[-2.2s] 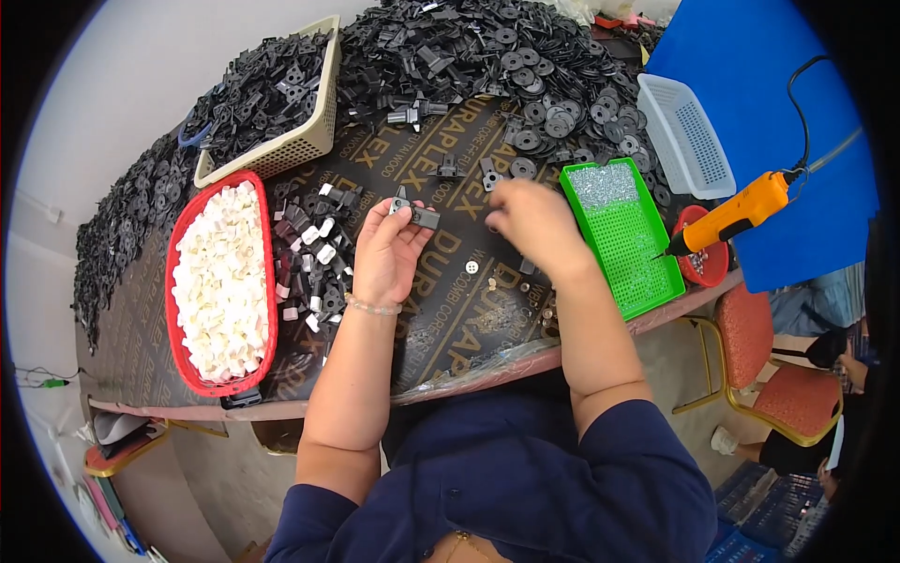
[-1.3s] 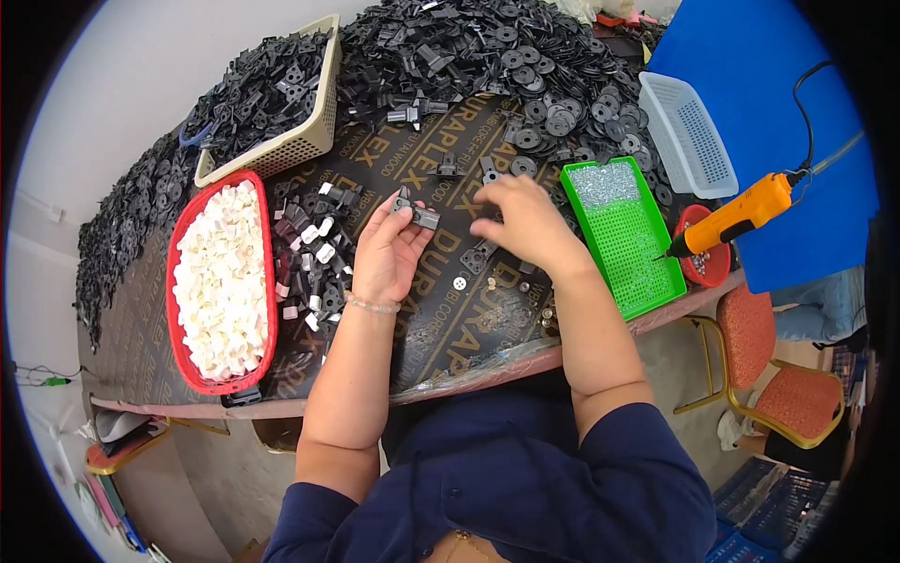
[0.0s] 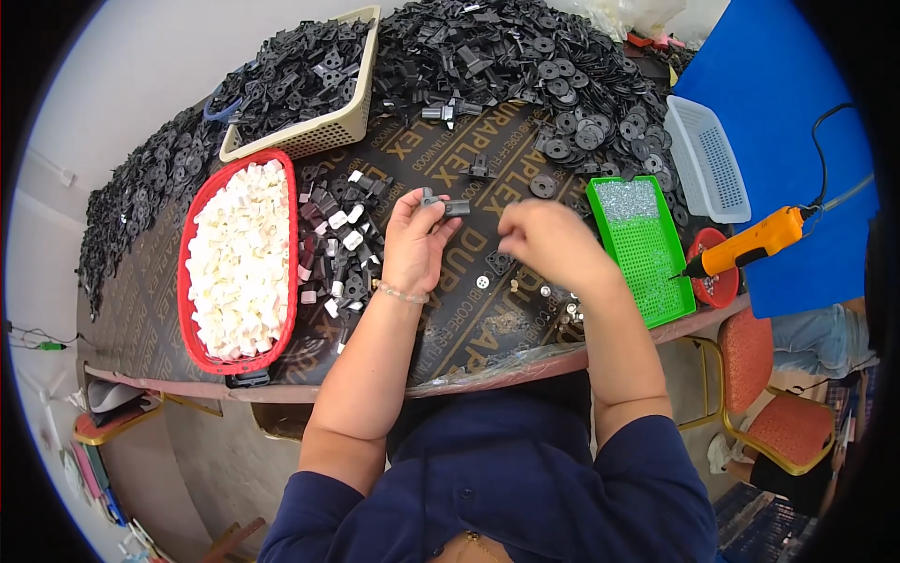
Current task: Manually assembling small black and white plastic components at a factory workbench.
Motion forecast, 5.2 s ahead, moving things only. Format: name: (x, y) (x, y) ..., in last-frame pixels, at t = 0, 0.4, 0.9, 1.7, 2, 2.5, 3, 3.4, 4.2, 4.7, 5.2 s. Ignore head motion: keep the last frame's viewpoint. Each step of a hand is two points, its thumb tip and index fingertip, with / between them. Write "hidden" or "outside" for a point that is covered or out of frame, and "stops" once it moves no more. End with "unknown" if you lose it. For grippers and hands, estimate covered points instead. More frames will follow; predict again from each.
black plastic bracket: (447, 205) (470, 215) (469, 217) (452, 202) (445, 196) (445, 194) (446, 197) (463, 205) hidden hidden hidden
white plastic cap: hidden hidden hidden (360, 175) (496, 174) (473, 187) (474, 195) (482, 223) hidden hidden hidden
black plastic bracket body: hidden hidden hidden hidden hidden hidden hidden hidden (445, 111) (458, 216) (452, 208)
black triangular plate with holes: (521, 178) (521, 178) (521, 178) hidden hidden hidden hidden hidden hidden hidden (516, 211)
left hand: (437, 204)/(430, 191) (460, 210)/(452, 195) (460, 212)/(455, 199) (437, 198)/(430, 183) (434, 197)/(427, 184) (433, 196)/(425, 182) (438, 198)/(428, 181) (445, 199)/(448, 175) (427, 198)/(448, 193) (440, 198)/(463, 193) (445, 204)/(445, 183)
right hand: (509, 247)/(511, 233) (301, 289)/(290, 269) (271, 290)/(269, 284) (366, 181)/(352, 166) (491, 176)/(485, 155) (474, 184)/(472, 170) (472, 195)/(474, 181) (468, 228)/(450, 174) (446, 122)/(440, 98) (488, 205)/(484, 194) (520, 225)/(529, 213)

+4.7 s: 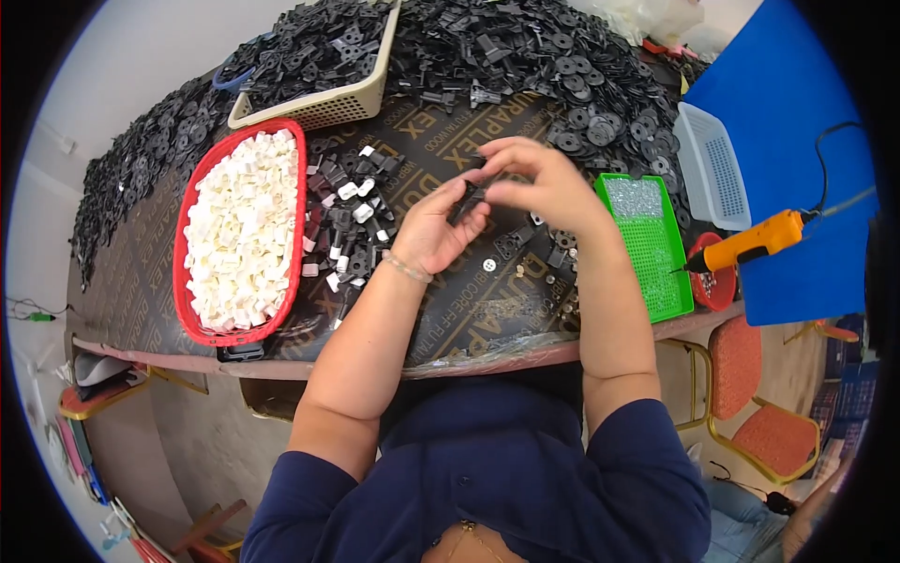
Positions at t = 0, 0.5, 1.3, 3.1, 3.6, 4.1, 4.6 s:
black plastic bracket body: (468, 197) (462, 189) (466, 178) (478, 187) (471, 195) (464, 195) (451, 180)
black triangular plate with holes: hidden (527, 198) (483, 173) (487, 184) (479, 163) hidden hidden
left hand: (450, 178)/(474, 176) (455, 184)/(456, 164) (461, 183)/(461, 163) (489, 206)/(481, 175) (476, 196)/(465, 179) (463, 188)/(462, 177) (453, 182)/(449, 166)
right hand: (500, 188)/(497, 176) (527, 212)/(536, 201) (481, 200)/(485, 166) (491, 183)/(490, 181) (476, 166)/(477, 145) (372, 68)/(380, 49) (506, 89)/(501, 91)

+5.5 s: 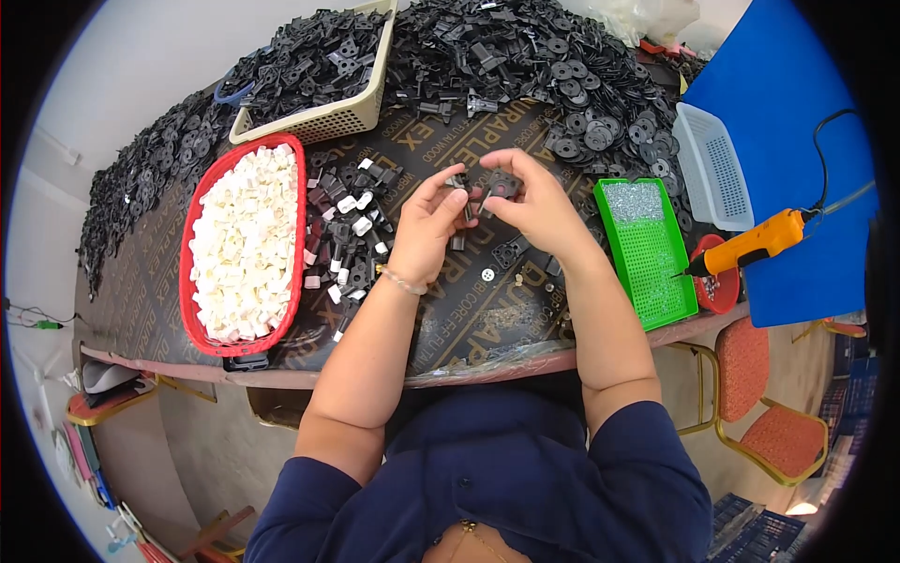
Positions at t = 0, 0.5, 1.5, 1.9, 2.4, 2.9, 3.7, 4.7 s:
black plastic bracket body: (463, 191) (464, 200) (477, 190) (450, 176) (475, 202) (479, 193) (465, 188) (438, 187)
black triangular plate with holes: (499, 186) (481, 192) (481, 186) (449, 170) (475, 199) (478, 190) (464, 186) (434, 185)
handful of white plastic caps: hidden hidden hidden hidden hidden (254, 244) (291, 185) (520, 269)
left hand: (465, 196)/(461, 169) (450, 192)/(461, 183) (477, 212)/(479, 203) (449, 193)/(452, 182) (482, 210)/(477, 184) (480, 200)/(477, 178) (476, 205)/(468, 182) (444, 193)/(426, 170)
right hand: (488, 205)/(486, 175) (481, 206)/(479, 169) (490, 188)/(493, 190) (594, 214)/(599, 202) (360, 286)/(339, 238) (269, 267)/(250, 242) (294, 205)/(288, 179) (523, 270)/(525, 247)

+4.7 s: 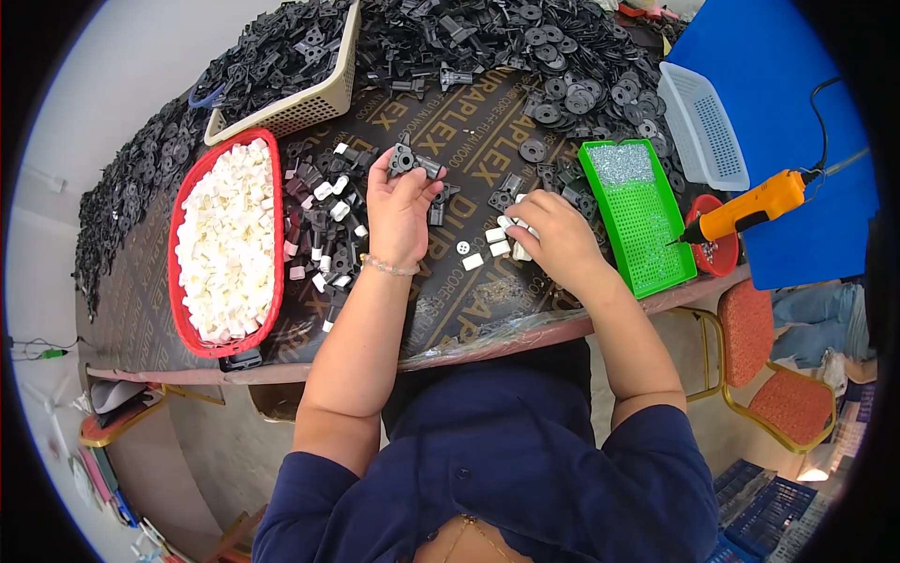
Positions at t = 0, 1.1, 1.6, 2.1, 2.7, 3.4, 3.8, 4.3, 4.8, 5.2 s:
black plastic bracket body: (413, 163) (425, 168) (427, 173) (449, 181) hidden hidden hidden hidden hidden hidden
black triangular plate with holes: (409, 162) (420, 168) (423, 172) (452, 179) hidden hidden hidden hidden hidden hidden
white plastic cap: hidden (459, 169) (462, 188) (465, 208) (316, 192) hidden hidden hidden hidden hidden
black plastic bracket body: hidden hidden hidden hidden hidden (432, 150) (405, 167) (432, 165) (439, 170) (451, 164)
black triangular plate with holes: (508, 193) hidden hidden hidden hidden hidden (497, 188) (462, 163) (448, 167) (457, 160)
left hand: (419, 169)/(400, 148) (435, 176)/(409, 144) (438, 188)/(428, 137) (441, 194)/(435, 136) (381, 168)/(408, 150) (446, 176)/(428, 137) (398, 158)/(399, 142) (419, 166)/(423, 146) (426, 171)/(428, 156) (451, 181)/(457, 158)
right hand: (509, 241)/(509, 217) (459, 171)/(460, 160) unknown

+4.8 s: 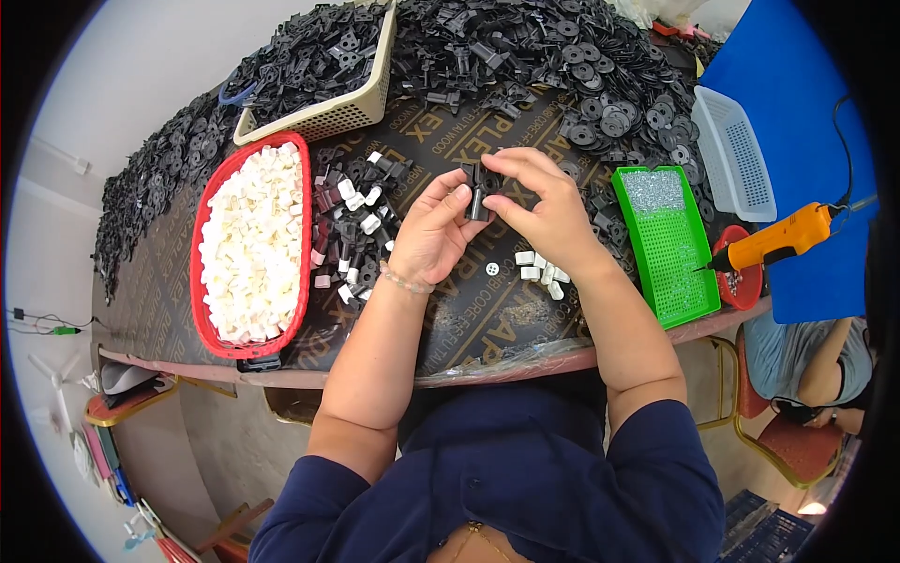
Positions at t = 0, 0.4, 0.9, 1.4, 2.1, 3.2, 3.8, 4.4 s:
black plastic bracket body: (474, 189) (487, 183) (488, 181) (459, 183) (435, 180) (470, 189) hidden hidden
black triangular plate with holes: (484, 186) (493, 179) (491, 177) (457, 178) (430, 180) (472, 188) hidden hidden
white plastic cap: hidden hidden (523, 258) (518, 254) (501, 222) (493, 213) (348, 190) (345, 190)
left hand: (461, 189)/(464, 173) (486, 200)/(493, 177) (482, 201)/(484, 191) (462, 197)/(452, 165) (448, 180)/(426, 161) (467, 200)/(446, 152) (413, 177)/(453, 161) (467, 185)/(446, 153)
right hand: (498, 200)/(491, 157) (499, 192)/(497, 158) (505, 202)/(512, 194) (526, 256)/(519, 248) (505, 229)/(505, 220) (481, 226)/(469, 168) (336, 212)/(337, 155) (464, 164)/(464, 162)

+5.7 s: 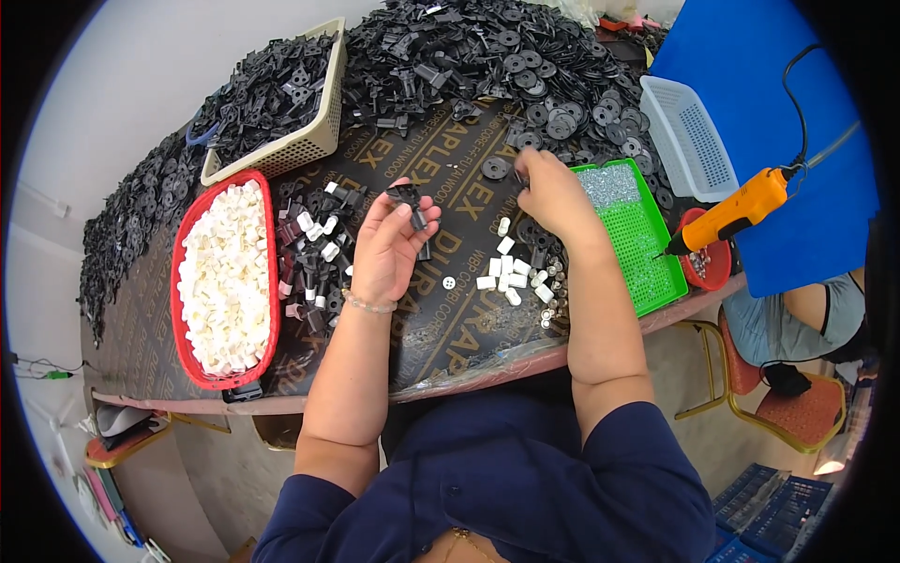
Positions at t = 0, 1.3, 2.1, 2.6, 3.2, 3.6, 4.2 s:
black plastic bracket body: (409, 203) (428, 202) (405, 194) (393, 199) (405, 207) (424, 207) hidden
black triangular plate with holes: (519, 179) (434, 199) (403, 190) (386, 199) (400, 206) (426, 205) hidden
white plastic cap: (503, 225) hidden (494, 222) (445, 204) (436, 214) (434, 232) hidden
left hand: (405, 207)/(406, 183) (429, 217)/(434, 196) (412, 215)/(406, 192) (406, 208)/(384, 180) (419, 213)/(389, 182) (406, 209)/(428, 178) (366, 202)/(404, 187)
right hand: (526, 195)/(520, 171) (444, 203)/(443, 181) (494, 229)/(498, 214) (445, 218)/(440, 198) (435, 223)/(439, 211) (431, 250)/(420, 186) (346, 151)/(345, 134)

